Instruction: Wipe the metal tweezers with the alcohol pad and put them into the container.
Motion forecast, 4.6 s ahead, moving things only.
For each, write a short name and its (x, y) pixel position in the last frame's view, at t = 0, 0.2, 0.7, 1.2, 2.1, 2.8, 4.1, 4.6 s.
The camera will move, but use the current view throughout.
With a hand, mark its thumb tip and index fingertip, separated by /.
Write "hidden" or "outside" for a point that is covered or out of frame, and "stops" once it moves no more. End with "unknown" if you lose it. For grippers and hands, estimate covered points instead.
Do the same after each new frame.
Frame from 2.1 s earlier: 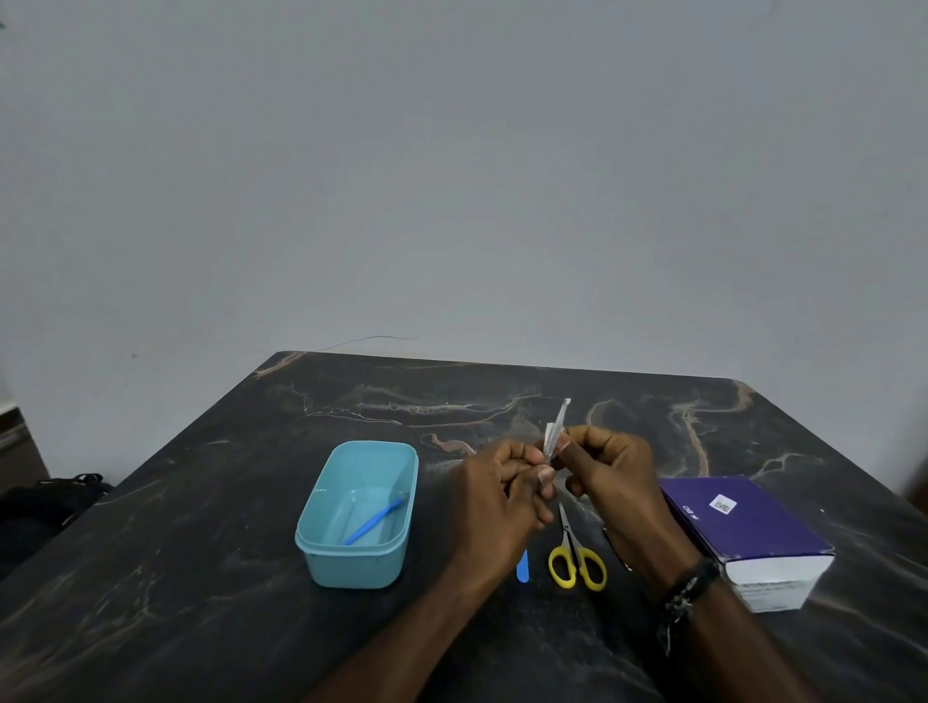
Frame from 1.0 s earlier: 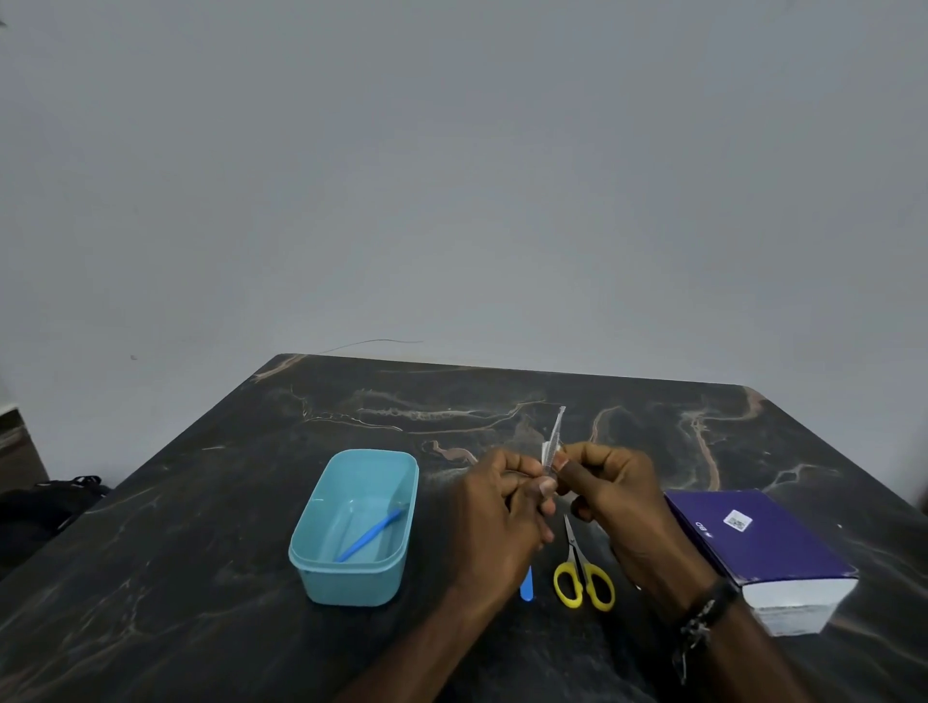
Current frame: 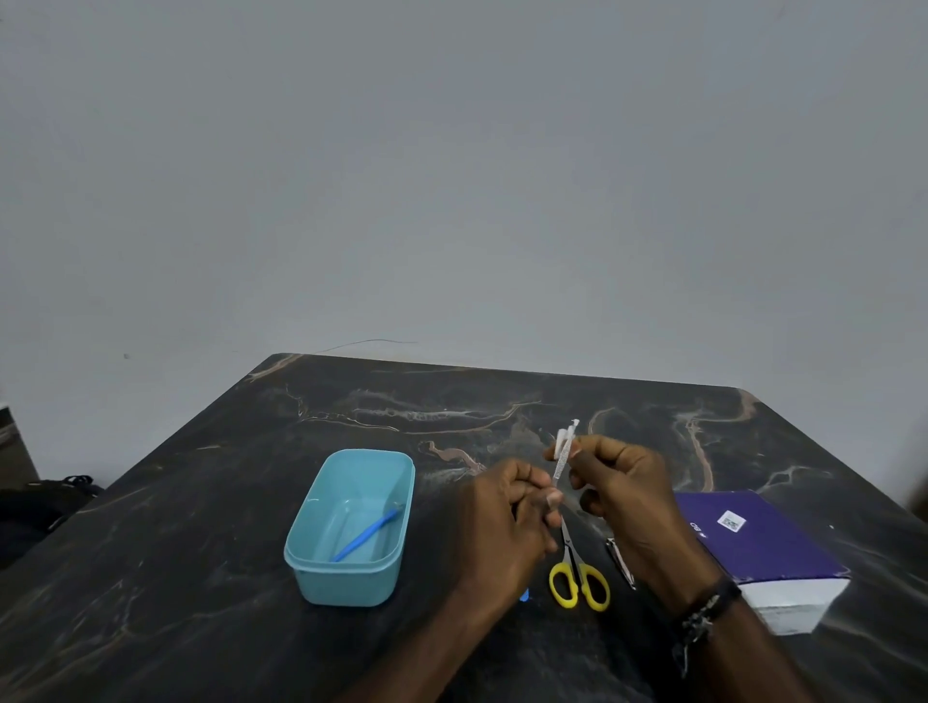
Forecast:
metal tweezers: (563, 457) (561, 454) (554, 452) (555, 453) (552, 456) (559, 463) (543, 457) (546, 456)
white alcohol pad: (564, 445) (559, 452) (552, 458) (552, 455) (561, 437) (561, 441) (544, 450) (548, 446)
right hand: (566, 444)/(550, 453) (563, 447)/(548, 458) (555, 455)/(546, 479) (555, 453)/(540, 470) (562, 442)/(552, 439) (560, 444)/(551, 448) (546, 454)/(536, 464) (550, 456)/(532, 456)

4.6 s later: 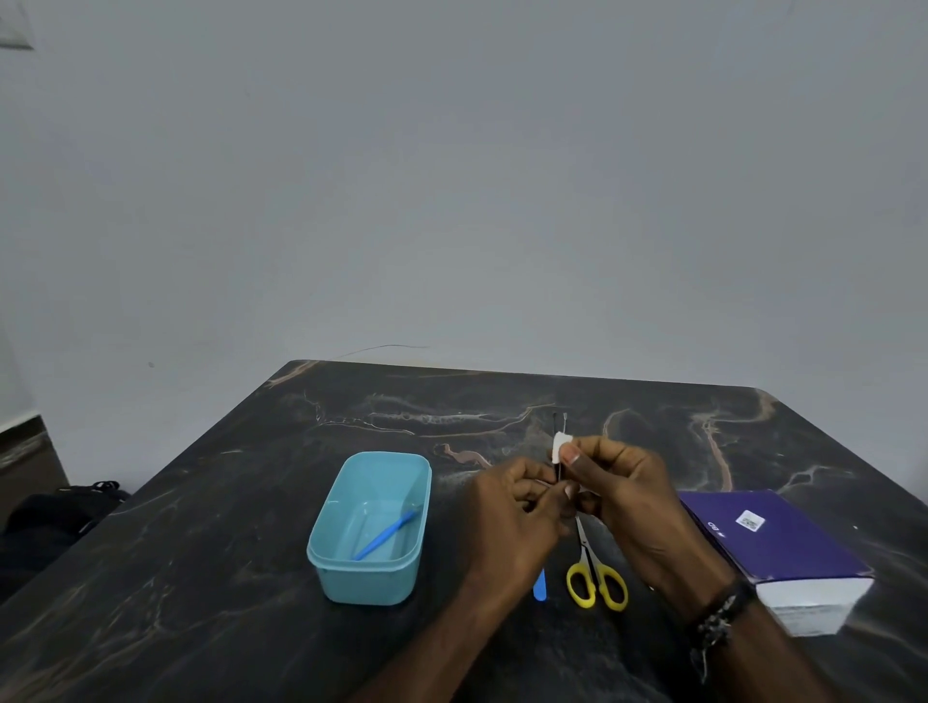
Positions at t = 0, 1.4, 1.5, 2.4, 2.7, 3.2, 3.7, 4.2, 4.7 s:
metal tweezers: (561, 457) (590, 457) (584, 449) (528, 453) (552, 456) (564, 465) stops
white alcohol pad: (563, 446) (606, 428) (606, 427) (570, 449) (570, 448) (561, 458) stops
left hand: (568, 482)/(565, 481) (588, 479)/(587, 488) (567, 462)/(566, 471) (526, 447)/(534, 445) (554, 468)/(557, 438) (563, 473)/(551, 438) (564, 474)/(555, 439) (560, 482)/(556, 442) (562, 483)/(555, 442)
right hand: (565, 455)/(547, 456) (604, 432)/(595, 432) (603, 431)/(594, 433) (575, 447)/(565, 453) (575, 447)/(564, 447) (564, 458)/(554, 471) (561, 459)/(555, 482) stops

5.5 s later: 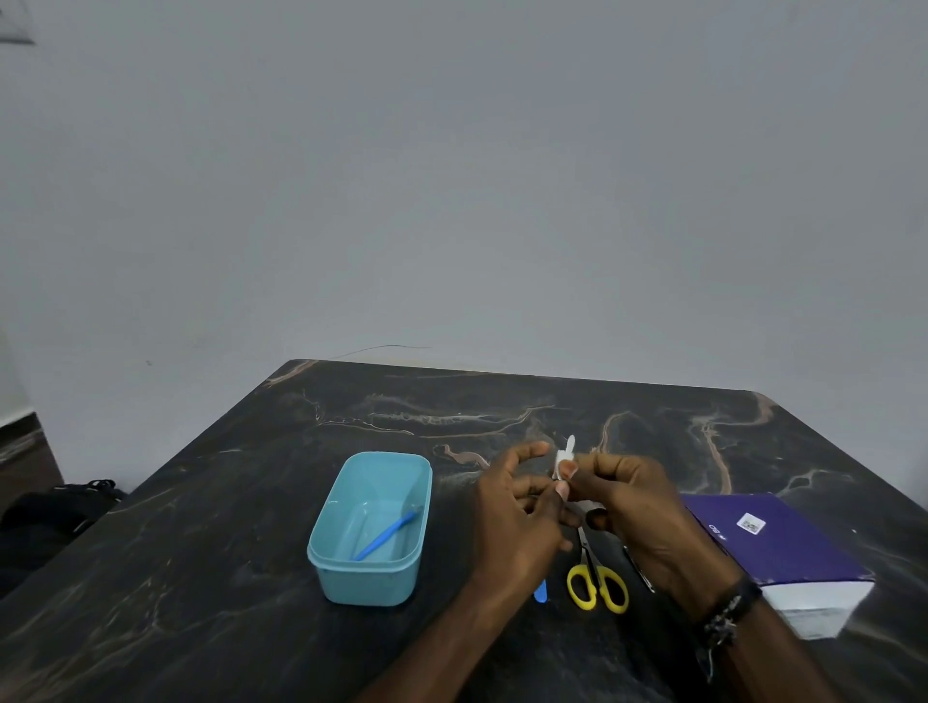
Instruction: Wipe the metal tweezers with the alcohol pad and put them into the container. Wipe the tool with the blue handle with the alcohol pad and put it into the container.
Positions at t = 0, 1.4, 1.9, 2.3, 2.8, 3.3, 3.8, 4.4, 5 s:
metal tweezers: (564, 474) (535, 460) (525, 456) (529, 457) (491, 385) hidden hidden (405, 533) (405, 533)
white alcohol pad: (564, 462) (531, 510) (528, 508) (533, 494) (549, 473) (554, 467) (549, 473) (576, 448) (574, 448)
left hand: (565, 482)/(555, 445) (546, 450)/(532, 443) (531, 446)/(520, 438) (532, 447)/(524, 436) (492, 387)/(495, 385) (393, 475)/(373, 491) (411, 507)/(383, 480) (552, 541)/(546, 523) (554, 547)/(535, 530)
right hand: (561, 463)/(554, 486) (524, 515)/(518, 524) (520, 512)/(515, 521) (527, 500)/(520, 508) (550, 479)/(542, 489) (553, 467)/(547, 481) (549, 472)/(542, 481) (580, 442)/(568, 454) (579, 450)/(572, 439)

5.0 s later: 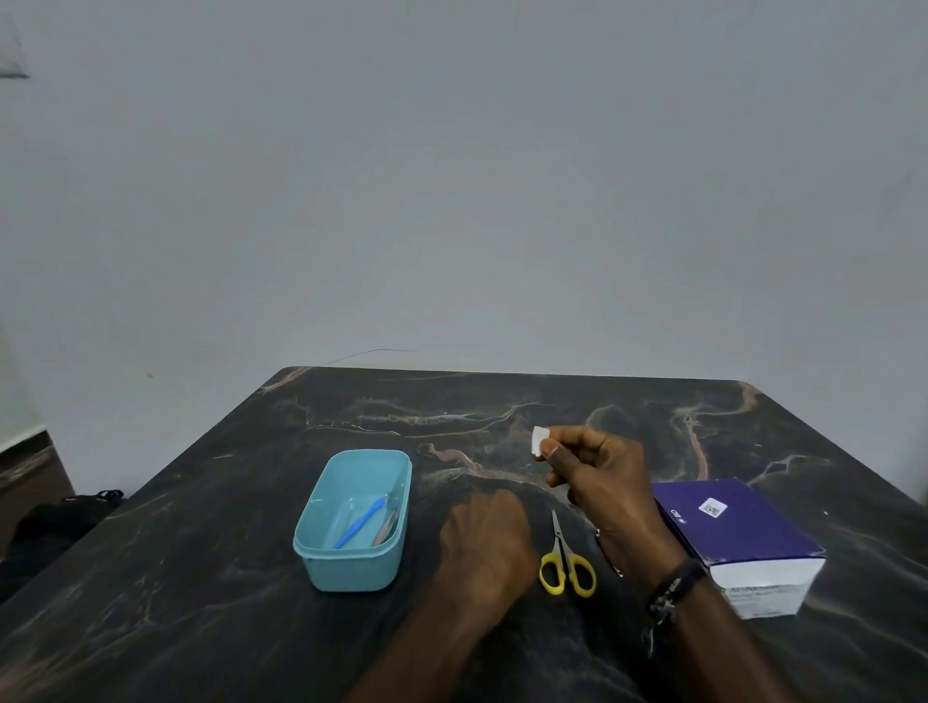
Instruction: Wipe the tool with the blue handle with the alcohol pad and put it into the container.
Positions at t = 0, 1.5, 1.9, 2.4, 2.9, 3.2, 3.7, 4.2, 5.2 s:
white alcohol pad: (541, 441) (540, 438) (541, 443) (539, 441) (536, 442) (553, 432) stops
nail file with blue handle: hidden (535, 452) (538, 457) (534, 455) (534, 455) (543, 458) (541, 456) (512, 437) (512, 441)
left hand: (524, 536)/(508, 521) (531, 468)/(530, 460) (538, 471)/(548, 472) (538, 469)/(549, 472) (537, 469)/(546, 468) (542, 472)/(549, 475) (537, 470)/(540, 470) (505, 445)/(508, 441) (502, 446)/(504, 438)
right hand: (545, 442)/(539, 433) (547, 437)/(540, 435) (536, 446)/(525, 459) (537, 440)/(526, 445) (536, 444)/(523, 448) (552, 431)/(539, 432) (552, 426)/(538, 432) (549, 432)/(535, 443) (558, 423)/(542, 440)

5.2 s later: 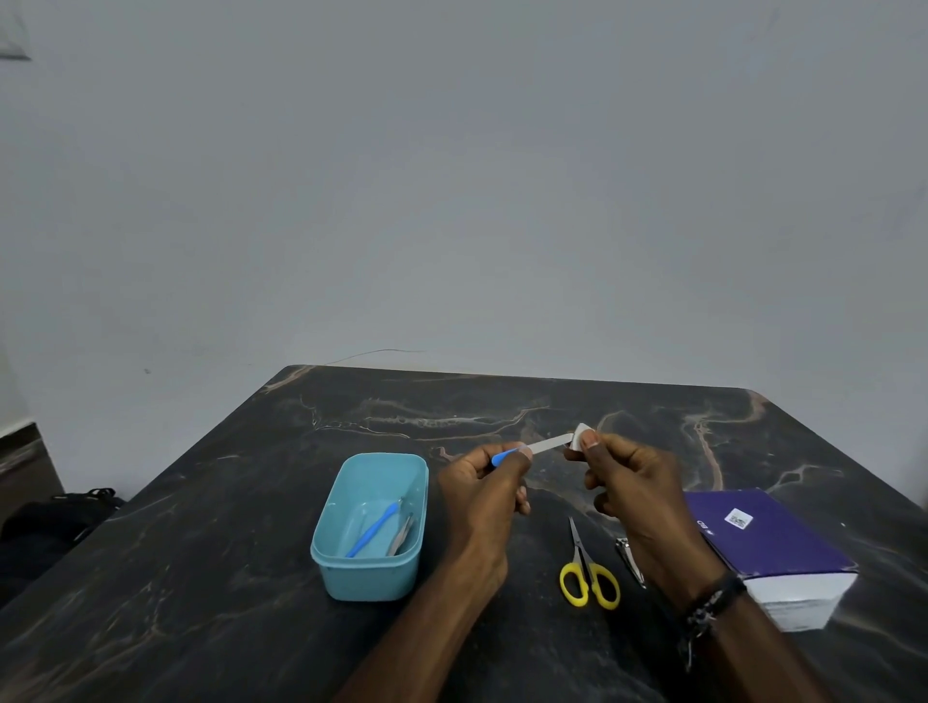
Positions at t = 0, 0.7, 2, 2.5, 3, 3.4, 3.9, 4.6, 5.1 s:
white alcohol pad: (581, 436) (544, 471) (561, 449) (578, 443) (578, 443) (566, 453) (571, 448) (532, 488) (533, 497)
nail file with blue handle: (535, 448) (509, 444) (555, 468) (566, 482) (565, 483) (562, 477) (564, 479) (520, 447) (532, 458)
left hand: (524, 453)/(526, 445) (503, 426)/(515, 442) (558, 472)/(541, 420) (573, 482)/(538, 422) (570, 480)/(531, 423) (564, 472)/(526, 422) (563, 479)/(541, 432) (523, 436)/(503, 423) (532, 444)/(520, 429)
right hand: (582, 430)/(565, 447) (539, 466)/(528, 486) (567, 444)/(545, 446) (572, 441)/(558, 455) (572, 443)/(557, 454) (562, 449)/(550, 471) (568, 449)/(552, 463) (526, 487)/(516, 499) (526, 501)/(517, 512)

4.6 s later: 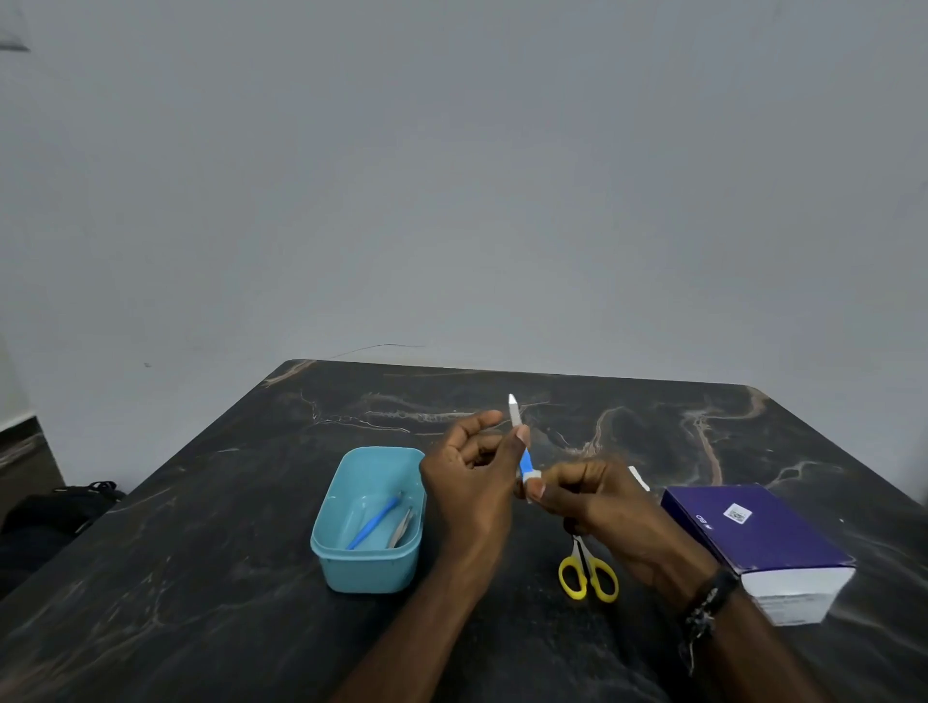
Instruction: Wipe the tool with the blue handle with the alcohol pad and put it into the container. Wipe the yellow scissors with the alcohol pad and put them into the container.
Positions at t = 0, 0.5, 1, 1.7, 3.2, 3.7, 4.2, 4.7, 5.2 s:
white alcohol pad: (532, 481) (533, 490) (529, 493) (542, 476) (569, 439) (583, 428) (590, 424) (560, 445) (548, 453)
nail file with blue handle: (521, 441) (532, 451) (527, 453) (537, 463) (392, 527) stops
yellow-handled scissors: (583, 560) (583, 560) (583, 560) (583, 560) (583, 560) (583, 560) (597, 569) (528, 427) (529, 416)
left hand: (523, 430)/(503, 417) (532, 438)/(521, 423) (524, 435)/(514, 420) (532, 444)/(527, 426) (394, 501)/(394, 486) (534, 495)/(534, 490) (606, 577)/(567, 541) (533, 438)/(515, 437) (502, 422)/(502, 421)
right hand: (526, 481)/(515, 492) (526, 494)/(516, 506) (523, 497)/(518, 508) (530, 479)/(525, 497) (569, 436)/(555, 437) (592, 427)/(582, 427) (599, 424)/(589, 422) (565, 440)/(561, 447) (550, 449)/(548, 467)

